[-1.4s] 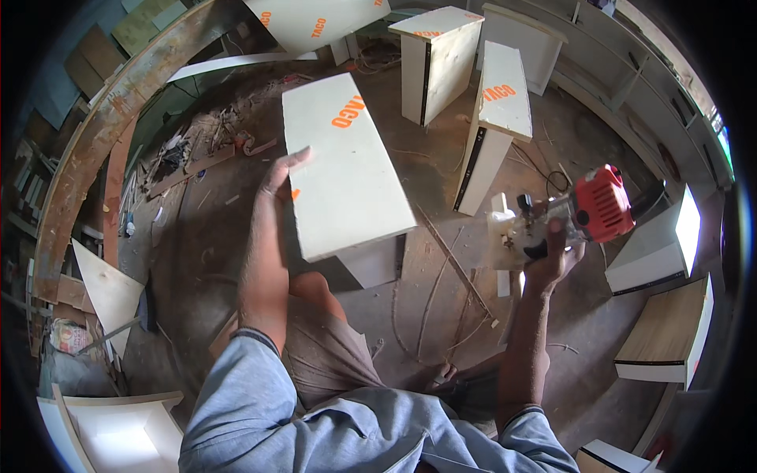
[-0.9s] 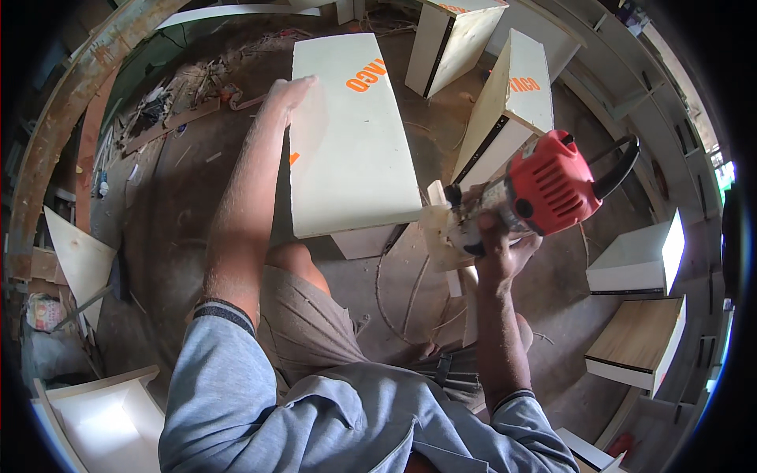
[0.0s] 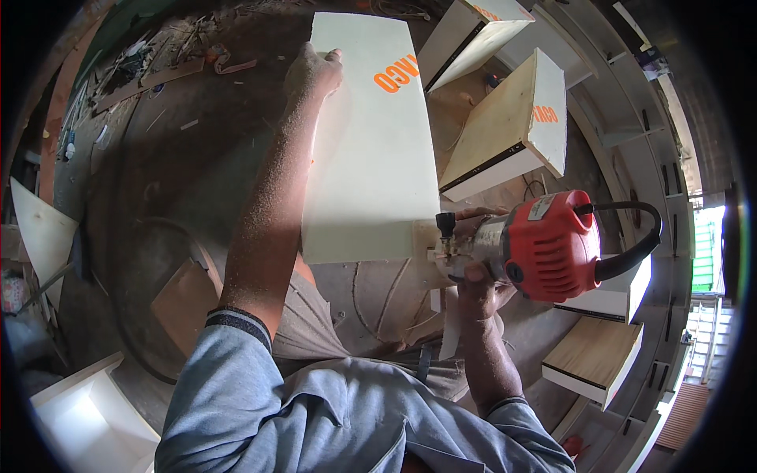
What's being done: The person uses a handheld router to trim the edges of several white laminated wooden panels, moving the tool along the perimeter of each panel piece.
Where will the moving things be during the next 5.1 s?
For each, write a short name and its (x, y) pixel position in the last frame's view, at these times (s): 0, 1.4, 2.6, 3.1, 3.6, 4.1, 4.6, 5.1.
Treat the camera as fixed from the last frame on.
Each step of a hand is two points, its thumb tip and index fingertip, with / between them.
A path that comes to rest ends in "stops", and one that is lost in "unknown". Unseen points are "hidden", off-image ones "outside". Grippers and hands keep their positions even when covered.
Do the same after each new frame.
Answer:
red handheld trim router: (515, 246) (480, 72) (450, 6) outside outside outside (468, 58) (467, 58)
left hand: (340, 48)/(310, 47) (348, 55)/(312, 52) (353, 64)/(307, 52) (351, 67)/(306, 53) (347, 65)/(303, 52) (348, 62)/(311, 56) stops
right hand: (463, 265)/(472, 211) (460, 68)/(478, 63) outside outside outside outside (448, 57)/(471, 50) (446, 52)/(467, 50)

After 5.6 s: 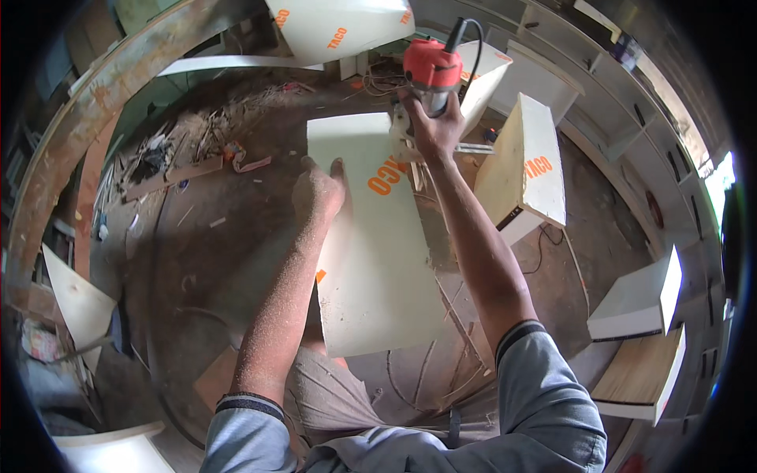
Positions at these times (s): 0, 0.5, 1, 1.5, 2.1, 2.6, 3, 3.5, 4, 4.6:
red handheld trim router: (428, 92) (583, 304) (561, 309) (560, 311) (549, 307) (538, 308) (545, 304) (525, 319) (491, 337) (486, 336)
white laminated wooden drawer: (373, 234) (352, 237) (426, 268) (426, 268) (426, 268) (426, 268) (426, 268) (403, 261) (401, 258) (351, 231)
left hand: (339, 158)/(308, 163) (320, 150)/(297, 143) (555, 268)/(550, 250) (573, 293)/(572, 281) (559, 282)/(558, 272) (549, 281)/(554, 275) (534, 268)/(542, 237) (402, 336)/(399, 294) (417, 349)/(408, 291) (336, 227)/(314, 214)
right hand: (406, 95)/(429, 92) (552, 298)/(563, 277) (527, 310)/(553, 288) (527, 313)/(552, 292) (519, 312)/(537, 295) (509, 316)/(530, 292) (520, 303)/(526, 292) (521, 301)/(514, 317) (484, 323)/(480, 338) (484, 319)/(485, 330)

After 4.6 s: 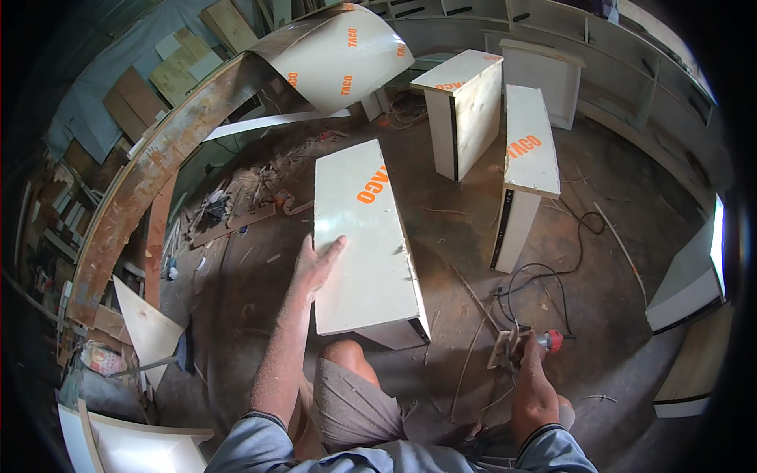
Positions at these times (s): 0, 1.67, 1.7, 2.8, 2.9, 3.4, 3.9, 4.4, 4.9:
white laminated wooden drawer: (364, 242) (387, 184) stops
left hand: (342, 235)/(332, 231) (386, 150)/(373, 157) (389, 150)/(376, 157) (399, 150)/(387, 159) (396, 151)/(385, 159) (358, 148)/(351, 159) (496, 264)/(485, 249) (613, 459)/(600, 447) (630, 423)/(605, 432)
right hand: (531, 327)/(535, 340) (574, 447)/(576, 444) (573, 456)/(577, 450) unknown

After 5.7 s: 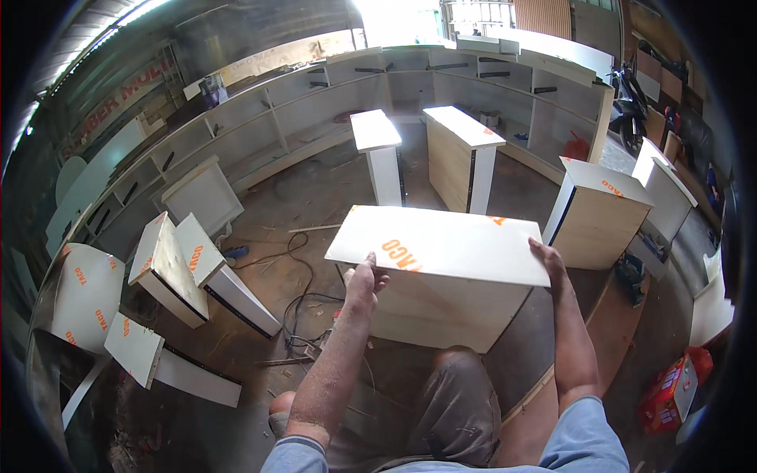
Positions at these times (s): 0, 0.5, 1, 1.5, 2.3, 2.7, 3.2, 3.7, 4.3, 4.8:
red handheld trim router: (328, 338) (328, 338) (328, 338) (328, 338) (335, 330) (337, 337) (317, 344) (331, 332) (327, 333) (298, 338)
white laminated wooden drawer: (438, 263) (429, 257) (414, 262) (424, 253) (422, 263) stops
left hand: (369, 249)/(378, 260) (361, 246)/(361, 261) (360, 245)/(360, 266) (345, 379)/(343, 378) (349, 357)/(346, 352) (345, 373)/(339, 366) (334, 373)/(329, 371) (332, 371)/(328, 363) (329, 355)/(324, 348) (272, 316)/(261, 330)
right hand: (530, 237)/(522, 243) (506, 224)/(519, 222) (429, 195)/(425, 186) (438, 193)/(456, 195) (330, 332)/(331, 334) (371, 326)/(379, 320) (326, 329)/(335, 332) (328, 325)/(325, 333) (320, 339)/(317, 349) (307, 361)/(306, 350)

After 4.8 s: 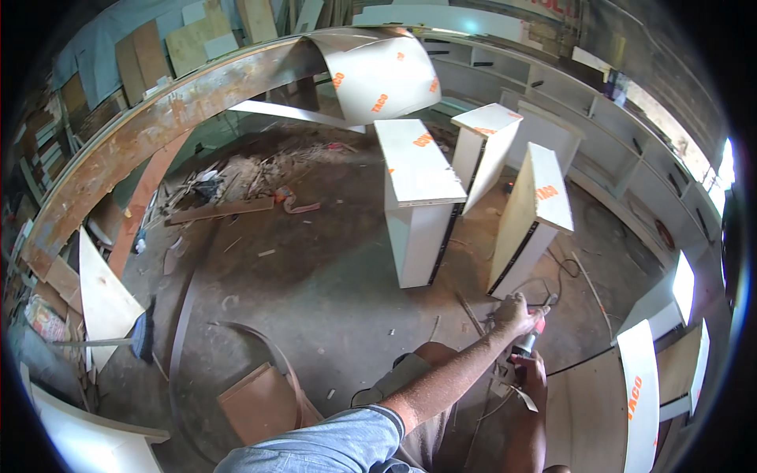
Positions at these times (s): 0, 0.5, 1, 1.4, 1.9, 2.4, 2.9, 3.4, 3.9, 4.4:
red handheld trim router: (526, 337) (556, 351) (560, 351) (566, 364) (617, 350) hidden hidden hidden hidden hidden
white laminated wooden drawer: (615, 404) (615, 404) (615, 404) (615, 404) (615, 404) (615, 404) (615, 404) (615, 404) (624, 418) (635, 436)
thin laminate offcut strip: (526, 400) (534, 439) (528, 450) (533, 457) (573, 472) hidden hidden hidden hidden hidden
left hand: (547, 308)/(520, 298) (572, 352)/(561, 334) (588, 358)/(571, 325) (599, 329)/(592, 330) (654, 282)/(647, 288) (706, 302)/(693, 303) (651, 319)/(650, 296) (662, 397)/(660, 383) (660, 424)/(660, 410) unknown
right hand: (516, 361)/(522, 353) (542, 377)/(548, 361) (552, 370)/(558, 350) (557, 386)/(560, 362) (616, 387)/(624, 357) unknown

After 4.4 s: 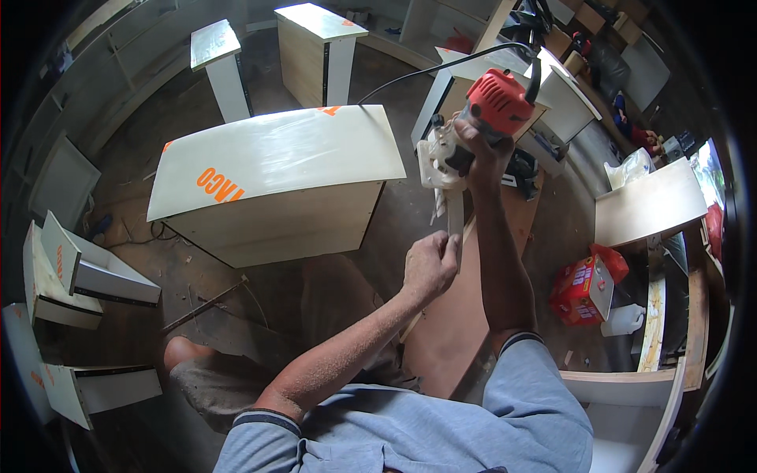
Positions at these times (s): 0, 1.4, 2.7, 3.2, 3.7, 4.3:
red handheld trim router: (475, 128) (469, 138) (443, 134) (441, 129) (440, 123) (422, 104)
white laminated wooden drawer: (284, 175) (284, 175) (276, 177) (274, 175) (273, 173) (268, 174)
left hand: (461, 241)/(447, 258) (323, 111)/(311, 118) (332, 112)/(296, 108) stops
right hand: (463, 124)/(472, 114) (459, 135)/(458, 127) (425, 133)/(433, 123) (427, 129)/(434, 120) (429, 120)/(434, 109) (413, 95)/(421, 89)

